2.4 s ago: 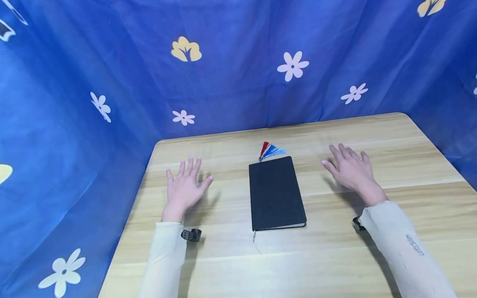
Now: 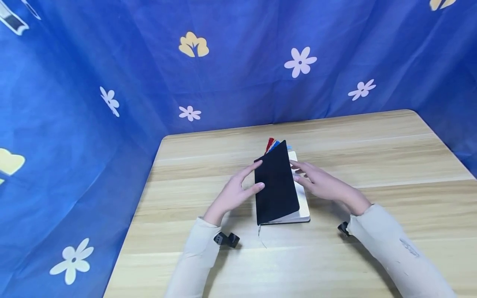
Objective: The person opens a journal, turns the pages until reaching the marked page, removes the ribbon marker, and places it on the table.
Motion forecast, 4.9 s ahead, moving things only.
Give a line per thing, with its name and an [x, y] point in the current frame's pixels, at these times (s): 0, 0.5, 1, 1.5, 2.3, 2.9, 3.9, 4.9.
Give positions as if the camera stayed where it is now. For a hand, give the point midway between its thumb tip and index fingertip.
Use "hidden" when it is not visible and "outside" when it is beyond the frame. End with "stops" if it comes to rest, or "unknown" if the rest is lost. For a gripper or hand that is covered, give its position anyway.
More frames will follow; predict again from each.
black hardcover journal: [281, 186] [281, 186] [281, 189] [279, 186] [267, 185] [261, 185] stops
left hand: [251, 172] [259, 172] [253, 171] [245, 173] [222, 177] [210, 182] [201, 182] [219, 195]
right hand: [280, 169] [265, 168] [253, 167] [274, 161] [275, 170] [255, 165] [231, 189] [249, 178]

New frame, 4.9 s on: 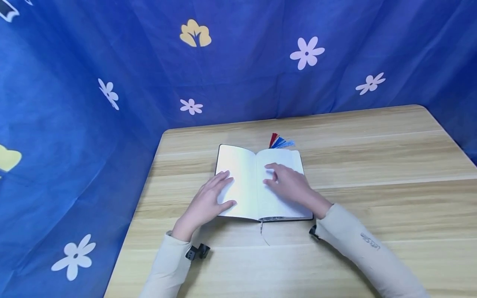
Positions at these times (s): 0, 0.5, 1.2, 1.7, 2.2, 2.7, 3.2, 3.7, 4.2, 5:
pale blue patterned bookmark: hidden [269, 184] [269, 184] [269, 184] [269, 184] [269, 184] [269, 184] [269, 184] [268, 187] [278, 180]
left hand: [221, 191] [217, 194] [211, 196] [201, 196] [203, 186] [213, 191] stops
right hand: [252, 174] [275, 168] [246, 169] [225, 191] [225, 193] [226, 192] [253, 170] [271, 169] [266, 177] [276, 169]

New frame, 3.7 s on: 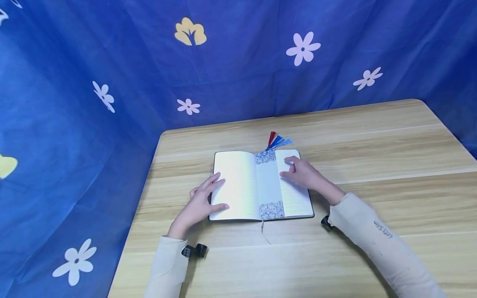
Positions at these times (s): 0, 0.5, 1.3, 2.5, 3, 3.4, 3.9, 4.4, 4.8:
pale blue patterned bookmark: [269, 185] [268, 185] [277, 178] [324, 175] [323, 178] stops
right hand: [270, 167] [265, 175] [275, 167] [322, 166] [322, 171] [320, 172] [320, 170] [295, 159] [279, 157]

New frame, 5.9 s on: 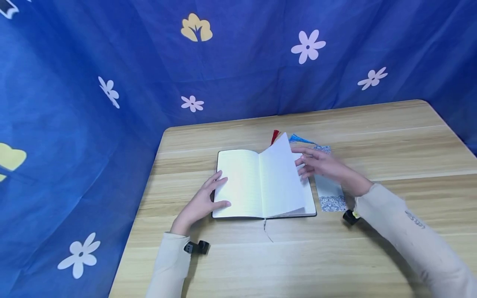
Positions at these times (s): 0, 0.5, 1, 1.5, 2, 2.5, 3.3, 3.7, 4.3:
left hand: [215, 191] [206, 188] [203, 171] [215, 179] [215, 184] [213, 183] [213, 183] [208, 178] [219, 181]
right hand: [283, 155] [251, 182] [240, 190] [240, 189] [268, 160] [276, 151] [263, 156] [241, 184] [236, 189]

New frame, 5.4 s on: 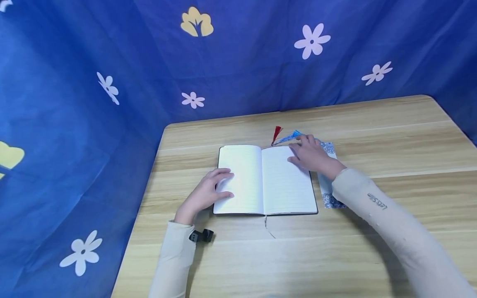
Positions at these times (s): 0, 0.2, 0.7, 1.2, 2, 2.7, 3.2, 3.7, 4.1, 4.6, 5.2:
left hand: [221, 185] [220, 186] [220, 187] [220, 186] [204, 170] [218, 184] stops
right hand: [277, 152] [277, 150] [281, 150] [270, 162] [237, 191] [246, 183] [274, 152] [275, 152] stops

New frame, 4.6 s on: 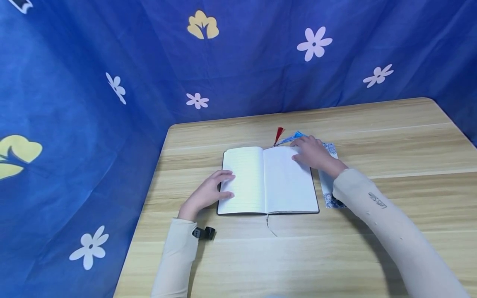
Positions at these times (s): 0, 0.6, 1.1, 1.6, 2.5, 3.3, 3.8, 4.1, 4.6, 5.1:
red patterned bookmark: hidden hidden [278, 186] [278, 186] [278, 186] [278, 186] [278, 184] [278, 184] [281, 175] [318, 123]
right hand: [280, 150] [281, 153] [265, 173] [252, 178] [240, 188] [263, 166] [272, 166] [271, 167] [276, 158] [318, 113]

